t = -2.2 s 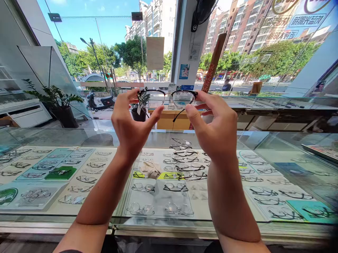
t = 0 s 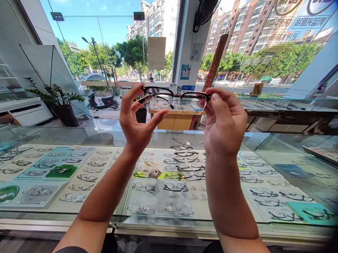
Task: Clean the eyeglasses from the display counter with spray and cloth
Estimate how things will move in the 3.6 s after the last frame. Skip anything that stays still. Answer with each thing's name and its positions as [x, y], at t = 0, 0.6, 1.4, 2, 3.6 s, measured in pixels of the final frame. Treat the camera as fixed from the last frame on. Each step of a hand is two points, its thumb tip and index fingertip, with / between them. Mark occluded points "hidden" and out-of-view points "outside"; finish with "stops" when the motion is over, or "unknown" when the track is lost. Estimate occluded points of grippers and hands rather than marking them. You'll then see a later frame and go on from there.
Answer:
black half-rim eyeglasses: [176, 98] [170, 103] [177, 116] [214, 135] [207, 146]
left hand: [169, 115]/[144, 85] [158, 108]/[147, 85] [171, 132]/[164, 91] [157, 148]/[156, 150] [151, 153]/[161, 149]
right hand: [211, 95]/[204, 92] [202, 97]/[189, 99] [179, 118]/[178, 122] [211, 132]/[213, 134] [215, 139]/[216, 142]

